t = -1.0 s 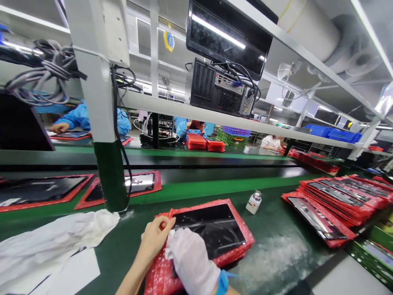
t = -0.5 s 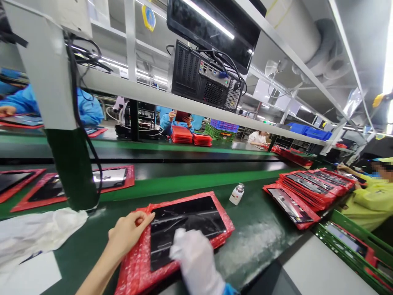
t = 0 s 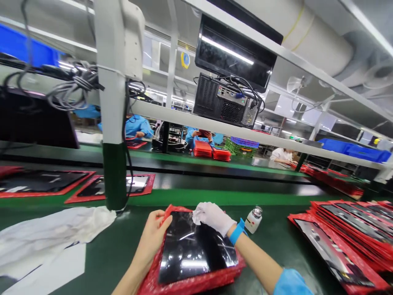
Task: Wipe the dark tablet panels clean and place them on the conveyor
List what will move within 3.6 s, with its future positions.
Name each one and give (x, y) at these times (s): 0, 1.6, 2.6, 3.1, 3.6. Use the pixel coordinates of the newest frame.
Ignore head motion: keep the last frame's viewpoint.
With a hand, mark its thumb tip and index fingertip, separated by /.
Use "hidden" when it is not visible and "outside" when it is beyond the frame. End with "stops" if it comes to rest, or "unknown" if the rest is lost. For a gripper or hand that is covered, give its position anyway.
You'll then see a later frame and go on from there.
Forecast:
white wiping cloth: (198, 216) (216, 244) (241, 236) (218, 216) (230, 249)
dark tablet panel: (195, 246) (189, 247) hidden (145, 188) (145, 188)
dark tablet panel: hidden hidden (190, 240) (188, 247) (189, 248)
red bubble-wrap sleeve: (189, 252) (186, 231) hidden (146, 185) (146, 185)
red bubble-wrap sleeve: hidden hidden (188, 240) (183, 252) (182, 257)
right hand: (200, 215)/(196, 219) (219, 237)/(216, 240) (242, 236)/(240, 244) (212, 213)/(207, 219) (232, 241)/(230, 248)

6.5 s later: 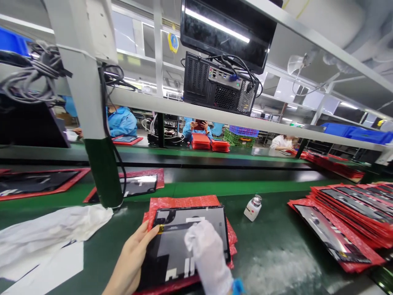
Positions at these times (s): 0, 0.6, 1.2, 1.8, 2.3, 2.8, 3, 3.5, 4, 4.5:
white wiping cloth: (192, 236) (250, 226) (215, 211) (143, 284) (200, 208) (210, 188) (204, 207) (191, 232) (215, 257) (183, 256)
dark tablet panel: (184, 246) (132, 217) (89, 193) stops
dark tablet panel: hidden (188, 237) (183, 244) (189, 241) (184, 244) (187, 208) (185, 223) (173, 269) (177, 262) (173, 266)
red bubble-wrap sleeve: (184, 238) (163, 210) (148, 191) stops
red bubble-wrap sleeve: hidden (188, 234) (179, 248) (180, 249) (182, 243) (174, 247) (172, 273) (177, 259) (177, 257) (175, 264)
right hand: (192, 231)/(186, 233) (249, 223)/(247, 228) (208, 210)/(205, 215) (187, 257)/(191, 245) (208, 205)/(203, 208) (208, 188)/(207, 187) (205, 214)/(198, 209) (196, 229)/(189, 226) (216, 249)/(211, 249) (188, 255)/(179, 263)

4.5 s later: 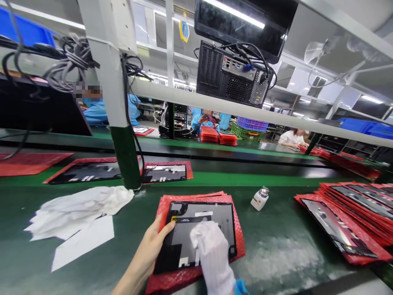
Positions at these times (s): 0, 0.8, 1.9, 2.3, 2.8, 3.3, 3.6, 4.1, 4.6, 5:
white wiping cloth: (196, 234) (220, 218) (204, 207) (188, 209) (166, 236) (184, 227) (211, 198) (217, 196) (207, 246) (190, 216)
dark tablet panel: (193, 236) (197, 214) (164, 171) stops
dark tablet panel: hidden hidden (192, 225) (196, 224) (198, 223) (200, 223) (202, 217) (206, 222) (200, 234) (196, 242)
red bubble-wrap sleeve: (195, 234) (202, 204) (172, 175) stops
red bubble-wrap sleeve: hidden hidden (188, 231) (193, 229) (194, 230) (194, 229) (197, 224) (201, 228) (193, 263) (198, 233)
left hand: (177, 220)/(175, 206) (183, 197)/(183, 187) (165, 210)/(161, 213) (167, 200)/(165, 206) (171, 200)/(165, 205) (176, 202)/(169, 201) (182, 194)/(180, 195) (181, 202)/(182, 197) (179, 218)/(182, 212) (175, 224)/(175, 211)
right hand: (201, 234)/(193, 240) (228, 214)/(224, 216) (205, 196)/(205, 205) (185, 209)/(181, 211) (180, 228)/(177, 223) (193, 217)/(192, 214) (213, 196)/(209, 197) (217, 194)/(217, 200) (208, 250)/(210, 240) (186, 224)/(190, 212)

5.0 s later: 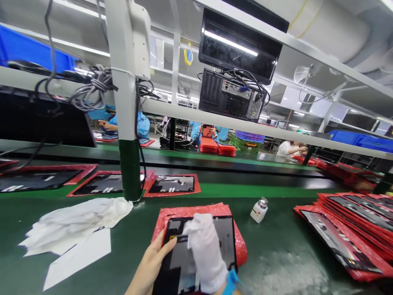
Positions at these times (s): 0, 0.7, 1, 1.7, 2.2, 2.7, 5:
white wiping cloth: (190, 227) (210, 247) (214, 226) (191, 245) (232, 246) (245, 234) (217, 187)
dark tablet panel: (195, 254) (194, 251) (193, 249) (199, 245) (200, 232) (197, 183) (174, 184)
dark tablet panel: (196, 218) (196, 218) (196, 218) (196, 218) (196, 218) (196, 218) (202, 198)
red bubble-wrap sleeve: (198, 244) (198, 240) (196, 242) (202, 241) (199, 229) (199, 186) (174, 186)
red bubble-wrap sleeve: hidden hidden hidden hidden hidden (200, 225) (193, 246)
left hand: (175, 234)/(175, 221) (179, 231)/(175, 217) (179, 230)/(177, 218) (182, 229)/(181, 216) (186, 214)/(184, 204) (187, 168)/(186, 168) (170, 221)/(174, 215)
right hand: (186, 235)/(189, 223) (213, 245)/(211, 246) (222, 233)/(214, 227) (193, 246)/(184, 243) (240, 242)/(233, 242) (245, 221)/(244, 232) (216, 187)/(213, 189)

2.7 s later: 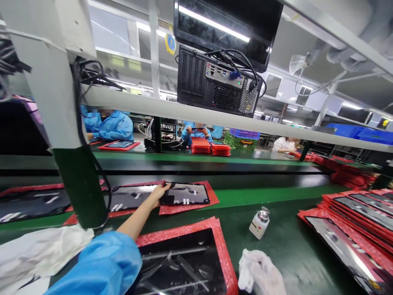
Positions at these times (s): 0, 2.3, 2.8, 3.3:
white wiping cloth: (246, 270) (204, 209) (213, 238) (220, 261)
dark tablet panel: (184, 194) (84, 226) stops
dark tablet panel: (178, 266) (175, 243) outside outside
red bubble-wrap sleeve: (187, 197) (89, 226) stops
red bubble-wrap sleeve: (183, 261) outside outside outside
left hand: (172, 177)/(172, 176) (138, 262)/(146, 250) (144, 292)/(148, 261) (140, 283)/(138, 266)
right hand: (245, 251)/(243, 264) (202, 211)/(200, 211) unknown

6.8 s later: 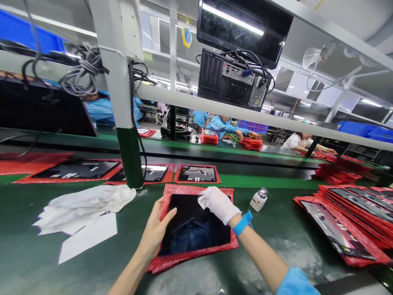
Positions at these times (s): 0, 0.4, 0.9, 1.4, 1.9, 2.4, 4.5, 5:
white wiping cloth: (203, 199) (218, 190) (202, 217) (222, 230) (205, 237) (237, 210) (203, 199) (220, 189)
dark tablet panel: (195, 224) (197, 193) (188, 238) (191, 229) (189, 232) (199, 208) (202, 173) (202, 173)
dark tablet panel: hidden hidden hidden hidden hidden hidden (196, 219) (205, 195)
red bubble-wrap sleeve: (194, 226) (191, 237) (189, 234) (192, 223) (190, 229) (199, 205) (202, 173) (202, 173)
red bubble-wrap sleeve: hidden hidden hidden hidden hidden hidden (193, 224) (202, 237)
left hand: (176, 206)/(171, 196) (174, 216)/(175, 213) (174, 226)/(174, 216) (175, 224)/(173, 213) (175, 224)/(173, 213) (180, 204)/(179, 195) (179, 207)/(171, 205) (180, 222)/(180, 216)
right hand: (205, 197)/(203, 204) (220, 193)/(215, 189) (200, 223)/(199, 219) (223, 228)/(216, 224) (203, 235)/(191, 231) (238, 208)/(235, 206) (196, 192)/(199, 194) (222, 189)/(214, 191)

